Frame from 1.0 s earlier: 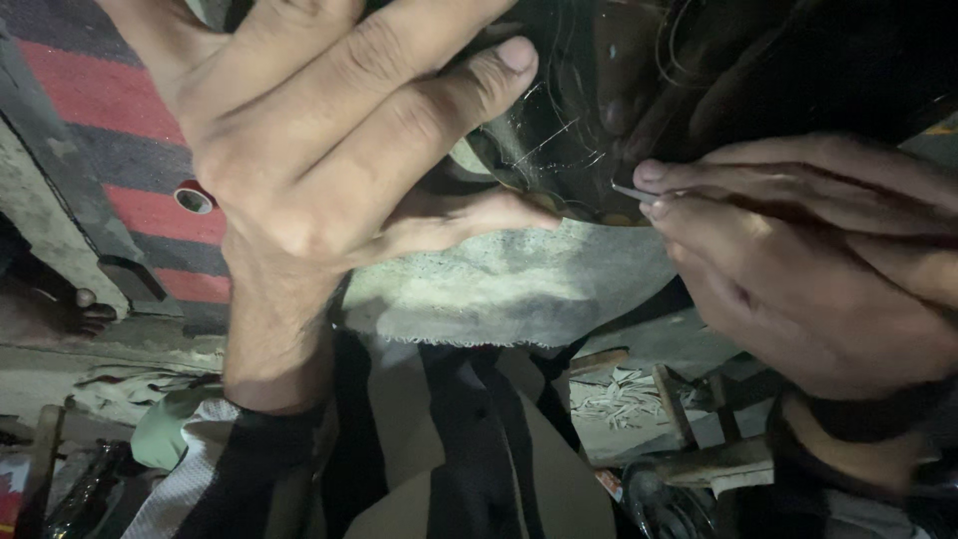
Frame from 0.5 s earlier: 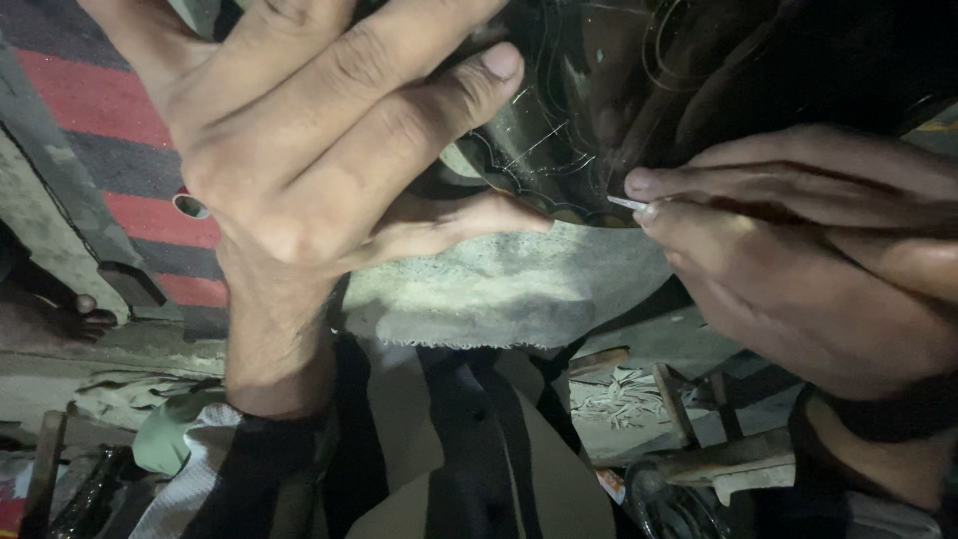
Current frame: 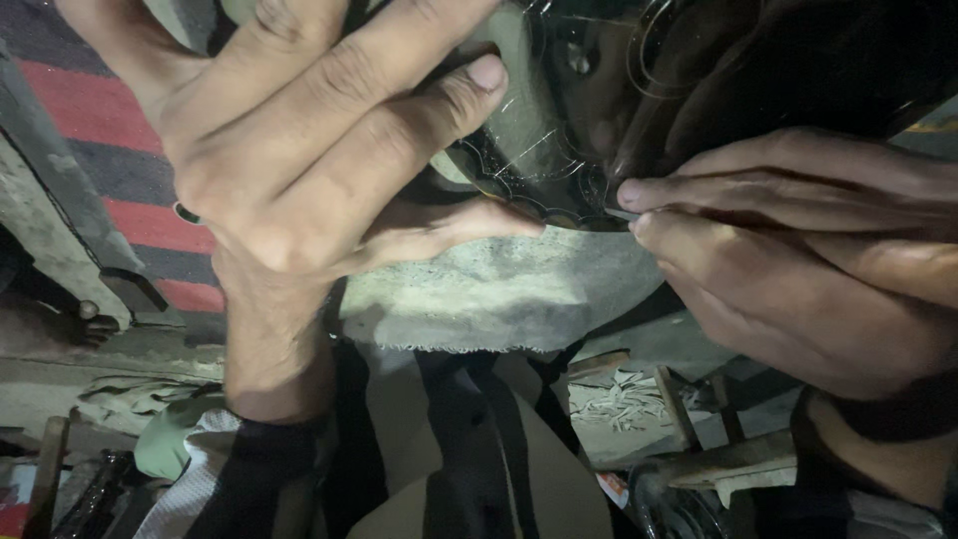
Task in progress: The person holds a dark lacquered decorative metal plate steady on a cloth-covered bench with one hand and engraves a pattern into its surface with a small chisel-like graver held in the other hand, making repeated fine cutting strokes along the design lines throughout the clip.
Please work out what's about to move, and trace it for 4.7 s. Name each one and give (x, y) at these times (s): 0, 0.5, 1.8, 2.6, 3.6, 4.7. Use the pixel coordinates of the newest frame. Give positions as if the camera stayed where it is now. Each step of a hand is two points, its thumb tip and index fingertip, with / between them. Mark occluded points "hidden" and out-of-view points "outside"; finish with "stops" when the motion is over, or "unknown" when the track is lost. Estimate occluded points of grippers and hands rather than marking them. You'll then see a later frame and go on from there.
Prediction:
dark lacquered metal plate: (681, 75) (678, 72) (685, 72) (685, 74) (689, 53) (693, 65)
wooden-handled graver: (786, 244) (794, 233) (764, 303) (735, 308) (749, 278) (795, 233)
left hand: (470, 160)/outside (434, 177)/(404, 85) (436, 168)/(417, 100) (412, 172)/(419, 98) (428, 205)/(439, 108) (437, 213)/(446, 103)
right hand: (551, 146)/(589, 141) (658, 207)/(665, 150) (704, 211)/(729, 223) (677, 226)/(702, 231) (620, 216)/(636, 227) (628, 223)/(652, 220)

